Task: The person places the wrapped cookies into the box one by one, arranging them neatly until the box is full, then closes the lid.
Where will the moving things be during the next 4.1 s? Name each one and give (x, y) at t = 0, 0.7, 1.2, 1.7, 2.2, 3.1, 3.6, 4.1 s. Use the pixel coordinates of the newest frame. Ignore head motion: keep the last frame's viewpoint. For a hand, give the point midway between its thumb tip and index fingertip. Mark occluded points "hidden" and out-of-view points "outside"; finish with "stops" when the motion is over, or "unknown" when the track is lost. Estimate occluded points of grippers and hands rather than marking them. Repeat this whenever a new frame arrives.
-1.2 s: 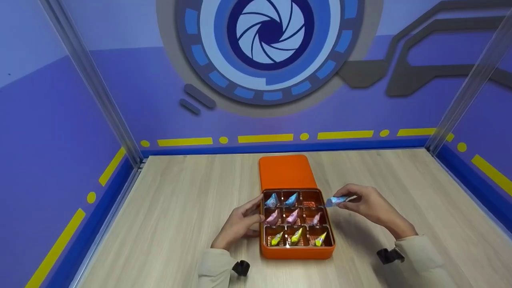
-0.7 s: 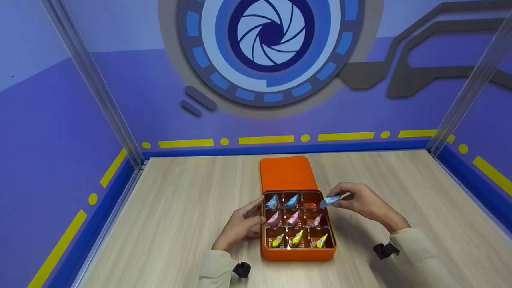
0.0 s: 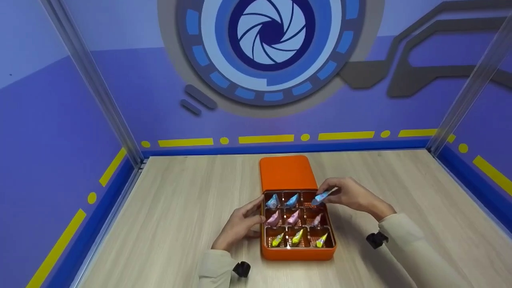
blue wrapped cookie: (322, 197) (315, 198) (313, 200) stops
left hand: (267, 209) (267, 209) (267, 209) (267, 208) (267, 209) (267, 199) (270, 175) (270, 162)
right hand: (322, 201) (317, 201) (316, 203) (314, 204) (315, 202) (317, 189) (312, 174) (309, 165)

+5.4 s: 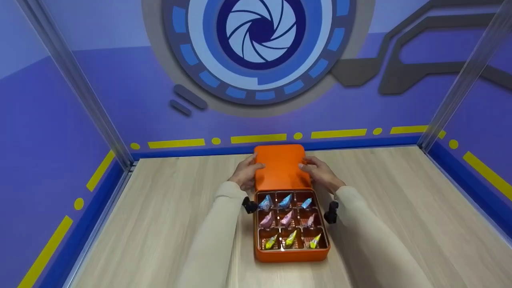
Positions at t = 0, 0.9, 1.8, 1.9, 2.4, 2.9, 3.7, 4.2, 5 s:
orange box lid: (282, 167) (285, 161) (289, 198) (289, 201) (289, 213) (290, 217) stops
left hand: (263, 162) (264, 158) (263, 192) (263, 196) (264, 211) (265, 214) (274, 207) stops
right hand: (303, 165) (309, 164) (317, 197) (317, 201) (318, 211) (317, 215) (307, 205) stops

